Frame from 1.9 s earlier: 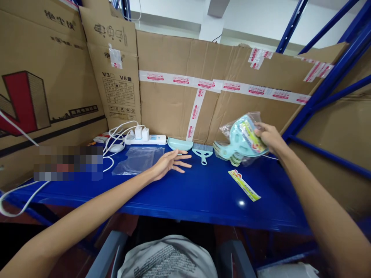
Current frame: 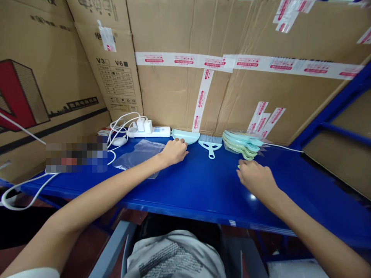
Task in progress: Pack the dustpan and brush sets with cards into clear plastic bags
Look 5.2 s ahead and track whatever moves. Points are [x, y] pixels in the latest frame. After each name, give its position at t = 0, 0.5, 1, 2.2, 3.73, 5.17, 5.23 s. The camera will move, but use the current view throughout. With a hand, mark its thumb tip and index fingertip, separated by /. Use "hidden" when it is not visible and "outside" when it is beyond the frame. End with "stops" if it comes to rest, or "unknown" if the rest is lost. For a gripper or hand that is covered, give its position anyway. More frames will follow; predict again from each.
light blue dustpan: [186, 137] [182, 136] [183, 143] [184, 156] [195, 158] [193, 171] [193, 171]
light blue hand brush: [210, 144] [205, 157] [203, 158] [191, 153] [196, 156] [192, 171] [192, 171]
yellow-green product card: [257, 184] [257, 184] [257, 184] [257, 184] [257, 184] [200, 144] [195, 151]
left hand: [188, 153]/[187, 152] [186, 151]/[183, 152] [189, 159]/[183, 160] [170, 153]/[185, 150] [184, 158]/[190, 159] [182, 132]/[191, 136] [185, 136]/[190, 136]
right hand: [239, 169]/[238, 169] [206, 180]/[203, 179] [217, 162]/[209, 161] [204, 157]/[195, 158] [199, 161]/[191, 160] [216, 148]/[216, 138] [210, 152]/[208, 146]

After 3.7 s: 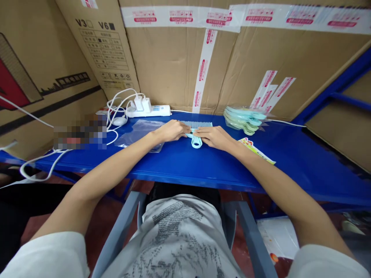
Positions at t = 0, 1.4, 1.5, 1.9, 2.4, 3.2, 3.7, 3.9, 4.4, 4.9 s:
light blue dustpan: [197, 133] [195, 144] [195, 144] [195, 144] [197, 144] [195, 150] [213, 117] [224, 111] [211, 122] [201, 131]
light blue hand brush: [198, 130] [194, 143] [194, 143] [194, 143] [194, 147] [186, 149] [208, 115] [219, 110] [206, 121] [196, 130]
yellow-green product card: [257, 151] [202, 112] [198, 121] [197, 135] [197, 135] [204, 138] [226, 116] [235, 111] [223, 121] [209, 130]
clear plastic bag: [139, 134] [139, 134] [139, 134] [139, 134] [139, 134] [139, 134] [148, 136] [170, 136] [158, 136] [173, 132]
left hand: [186, 135]/[192, 136] [183, 106]/[192, 111] [186, 110]/[191, 111] [185, 131]/[188, 128] [189, 134]/[185, 122] [193, 128]/[196, 120] [178, 131]/[171, 131] [183, 133]/[178, 129] [169, 129]/[168, 128] [181, 119]/[182, 124]
right hand: [201, 137]/[193, 136] [219, 119]/[219, 111] [212, 125]/[210, 121] [208, 139]/[206, 133] [209, 136]/[209, 133] [205, 147]/[192, 131] [217, 127]/[219, 105] [224, 121]/[231, 101] [211, 131]/[216, 110] [201, 142]/[204, 114]

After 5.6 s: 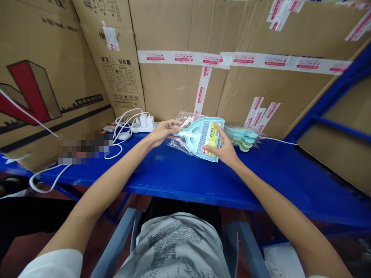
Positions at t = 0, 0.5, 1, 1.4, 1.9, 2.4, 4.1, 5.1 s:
light blue dustpan: [203, 138] [205, 137] [206, 140] [209, 138] [208, 135] [203, 138] [248, 129] [250, 134]
light blue hand brush: [199, 137] [200, 137] [202, 140] [204, 137] [203, 135] [199, 137] [248, 130] [251, 136]
yellow-green product card: [213, 139] [215, 139] [215, 139] [217, 135] [220, 132] [214, 138] hidden [245, 124]
clear plastic bag: [187, 134] [187, 136] [196, 139] [200, 138] [213, 135] [209, 138] [243, 127] [240, 126]
bunch of bagged green dustpan sets: [242, 143] [242, 143] [242, 143] [242, 143] [242, 143] [242, 143] [242, 143] [234, 140]
left hand: [182, 129]/[182, 124] [180, 124]/[188, 125] [184, 132]/[190, 131] [186, 131]/[192, 133] [182, 128]/[188, 131] [179, 127]/[186, 129] [196, 145]/[197, 147] [189, 153]/[195, 153]
right hand: [204, 147]/[214, 120] [207, 147]/[213, 121] [208, 145]/[213, 124] [220, 129]/[213, 129] [225, 133]/[229, 122] [217, 144]/[211, 134] [245, 118]/[242, 117] [243, 155]/[252, 157]

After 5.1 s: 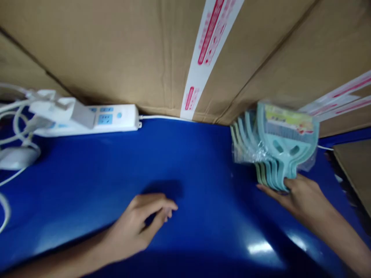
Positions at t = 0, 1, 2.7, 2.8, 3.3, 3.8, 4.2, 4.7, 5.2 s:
light blue dustpan: [286, 139] [181, 125] hidden hidden hidden hidden hidden hidden hidden
light blue hand brush: [286, 145] [181, 133] hidden hidden hidden hidden hidden hidden hidden
yellow-green product card: [288, 121] [180, 112] hidden hidden hidden hidden hidden hidden hidden
clear plastic bag: [284, 137] [179, 125] hidden hidden hidden hidden hidden hidden hidden
bunch of bagged blue dustpan sets: [281, 143] [181, 135] hidden [280, 156] [203, 203] [190, 196] [188, 205] [186, 209] [183, 206]
bunch of bagged green dustpan sets: [255, 154] [166, 166] [267, 213] [278, 203] stops
left hand: [166, 206]/[177, 209] [137, 269]/[152, 270] [255, 189]/[240, 153] [236, 192]/[226, 156] [120, 169]/[131, 149] [139, 202]/[150, 190] [144, 212]/[127, 193] [150, 214]/[155, 186] [152, 216]/[163, 189]
right hand: [260, 182]/[275, 192] [168, 179]/[184, 170] unknown

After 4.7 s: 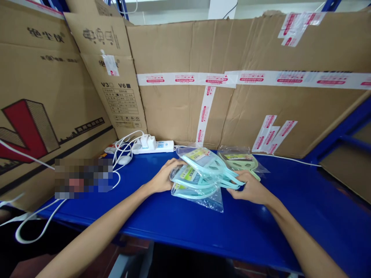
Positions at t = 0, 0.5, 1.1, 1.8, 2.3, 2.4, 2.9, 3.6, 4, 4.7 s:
bunch of bagged blue dustpan sets: [202, 176] [200, 175] [208, 175] [204, 192] [203, 199] [203, 200] [194, 205] [197, 193] [213, 189] [210, 156]
bunch of yellow-green product cards: hidden hidden [181, 173] [176, 174] [182, 179] [183, 180] [181, 185] [168, 162] [175, 160] [173, 177]
left hand: [183, 183]/[186, 165] [184, 187]/[190, 168] [180, 171]/[182, 169] [174, 179]/[171, 176] [183, 185]/[184, 182] [183, 186]/[184, 182] [183, 190]/[180, 187] [166, 161]/[165, 161] [167, 168]/[170, 166] [163, 164]/[170, 156]
right hand: [228, 188]/[237, 194] [227, 190]/[237, 195] [232, 187]/[240, 191] [232, 197]/[245, 198] unknown

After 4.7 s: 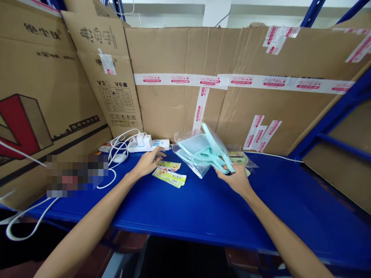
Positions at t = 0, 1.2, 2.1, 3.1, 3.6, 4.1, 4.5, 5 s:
bunch of bagged blue dustpan sets: [204, 151] [205, 157] [209, 157] [203, 159] stops
bunch of yellow-green product cards: [169, 174] hidden [168, 185] [192, 181] [190, 184] [190, 187] [187, 187] [187, 187]
right hand: [216, 168]/[223, 176] [213, 173]/[224, 177] [216, 170]/[222, 182] [218, 169]/[226, 180] [217, 167]/[227, 180] [197, 190]/[194, 178] [198, 187]/[189, 181] [197, 195]/[192, 189]

